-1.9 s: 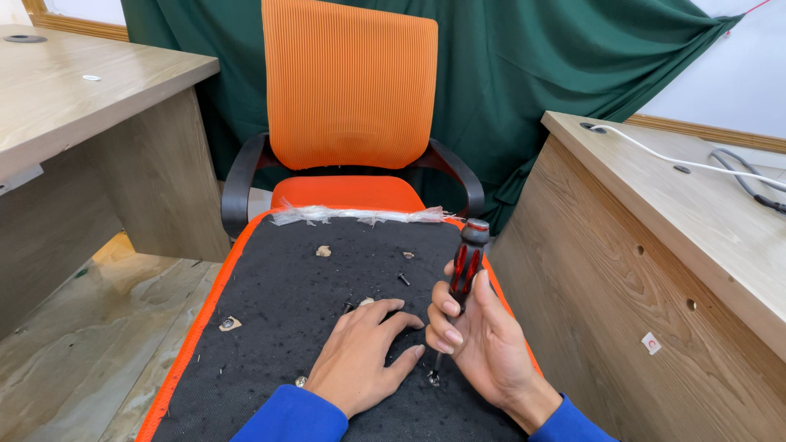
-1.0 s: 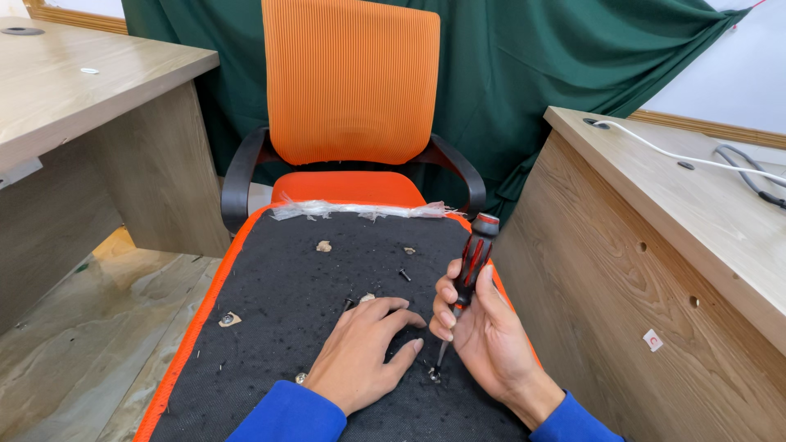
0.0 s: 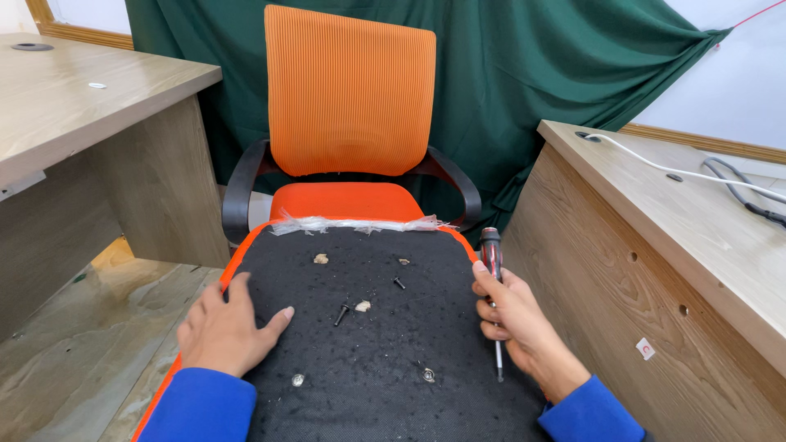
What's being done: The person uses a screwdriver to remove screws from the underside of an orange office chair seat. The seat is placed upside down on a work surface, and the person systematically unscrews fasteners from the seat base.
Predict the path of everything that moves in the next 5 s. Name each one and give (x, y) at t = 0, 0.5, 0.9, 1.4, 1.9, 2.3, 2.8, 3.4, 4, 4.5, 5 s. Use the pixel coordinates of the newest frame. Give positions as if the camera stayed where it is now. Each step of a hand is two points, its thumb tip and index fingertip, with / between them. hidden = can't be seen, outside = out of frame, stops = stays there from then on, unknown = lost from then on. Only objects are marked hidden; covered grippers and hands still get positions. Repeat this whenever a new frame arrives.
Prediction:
red and black screwdriver: (494, 280) (509, 305) (511, 296) (503, 284) (491, 262) (474, 279) (465, 282) (472, 280) (460, 283) stops
left hand: (294, 308)/(241, 273) (279, 320)/(211, 293) (288, 313)/(217, 289) (277, 288)/(201, 251) (438, 367)/(434, 335) (427, 370)/(433, 357) (426, 370)/(429, 359) (427, 370)/(427, 363) (427, 374)/(428, 361) (432, 373)/(429, 360) (434, 375)/(429, 361)
right hand: (478, 263)/(481, 279) (477, 324)/(509, 331) (476, 309)/(495, 316) (492, 283)/(515, 301) (514, 255)/(478, 244) (498, 276)/(460, 266) (485, 280)/(447, 273) (494, 276)/(457, 267) (478, 282)/(442, 280) (487, 269)/(446, 282) (489, 279)/(456, 283)

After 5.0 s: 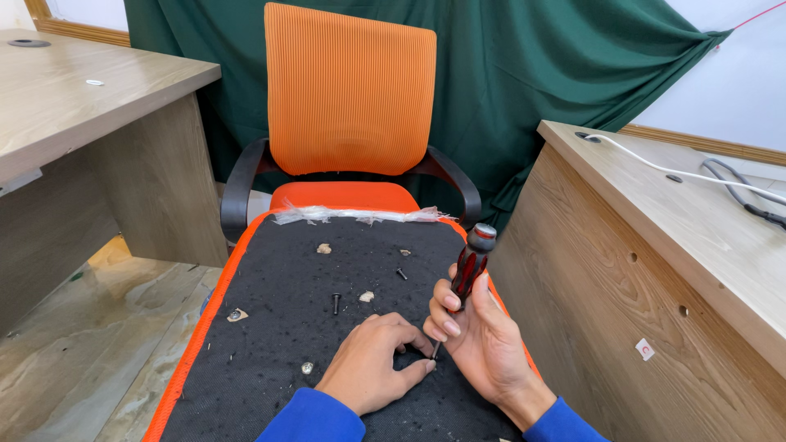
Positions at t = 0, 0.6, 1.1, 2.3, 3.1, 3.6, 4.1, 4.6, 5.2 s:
left hand: (432, 370)/(427, 356) (431, 368)/(426, 356) (419, 351)/(411, 311) (417, 353)/(406, 316) stops
right hand: (487, 276)/(454, 279) (486, 271)/(450, 276) (488, 274)/(453, 276) (488, 274)/(447, 278) (482, 269)/(445, 283) (485, 274)/(450, 283) (479, 275)/(440, 271) (477, 278)/(443, 278) (480, 278)/(448, 280)

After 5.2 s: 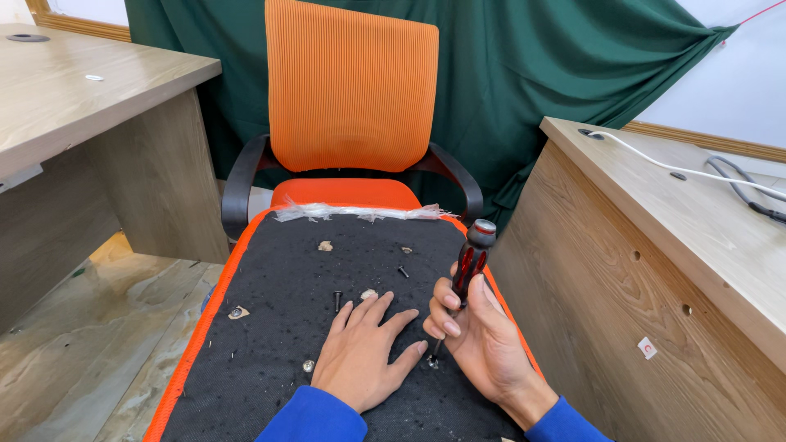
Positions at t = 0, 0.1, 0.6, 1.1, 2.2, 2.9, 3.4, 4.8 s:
left hand: (422, 349)/(410, 312) (422, 349)/(412, 312) (421, 350)/(411, 311) (421, 348)/(411, 309) (421, 348)/(412, 309) (421, 349)/(411, 310) (420, 349)/(411, 311) (424, 371)/(422, 358)

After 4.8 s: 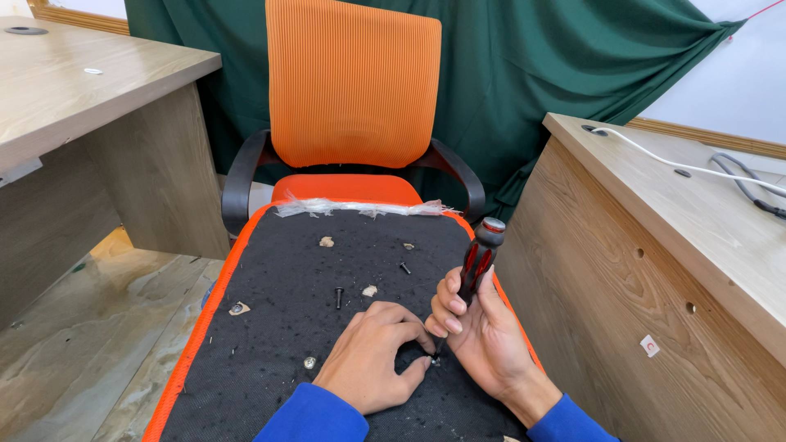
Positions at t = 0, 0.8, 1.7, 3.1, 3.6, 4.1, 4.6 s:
red and black screwdriver: (470, 276) (496, 271) (495, 278) (495, 280) (462, 267) (363, 251) (332, 253)
dark metal screw: (436, 356) (437, 354) hidden (399, 315) stops
left hand: (426, 368)/(424, 356) (427, 368)/(427, 357) (433, 356)/(426, 348) (392, 353)/(389, 315) (334, 370)/(337, 339) (327, 369)/(332, 331) (321, 341)/(320, 328)
right hand: (492, 261)/(452, 283) (525, 260)/(493, 260) (523, 261)/(489, 263) (522, 261)/(484, 263) (486, 259)/(444, 245) (383, 243)/(348, 239) (354, 246)/(310, 240)

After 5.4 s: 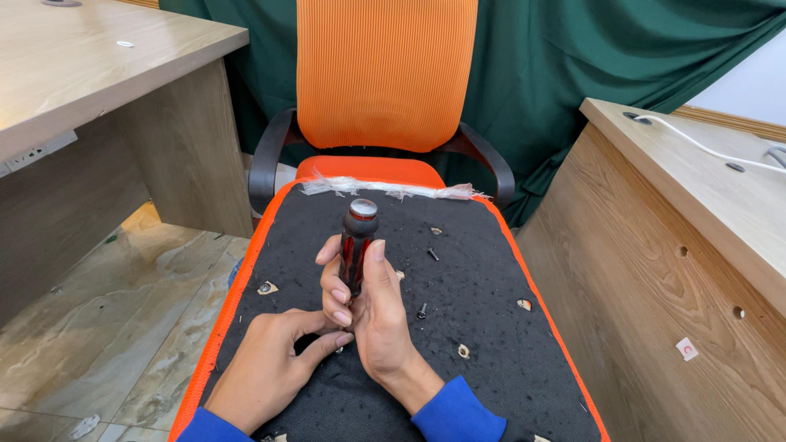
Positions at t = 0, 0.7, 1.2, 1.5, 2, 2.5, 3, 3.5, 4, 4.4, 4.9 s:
left hand: (345, 341)/(345, 318) (343, 343)/(340, 321) (348, 342)/(340, 323) (345, 345)/(340, 322) (332, 327)/(327, 294) (338, 334)/(329, 307) stops
right hand: (385, 239)/(324, 257) (386, 238)/(341, 247) (386, 237)/(347, 243) (400, 233)/(345, 243) (394, 230)/(342, 240) (400, 230)/(341, 245) (392, 231)/(340, 248) (399, 232)/(339, 246) (399, 231)/(343, 251) (406, 222)/(348, 245) (391, 234)/(350, 239)

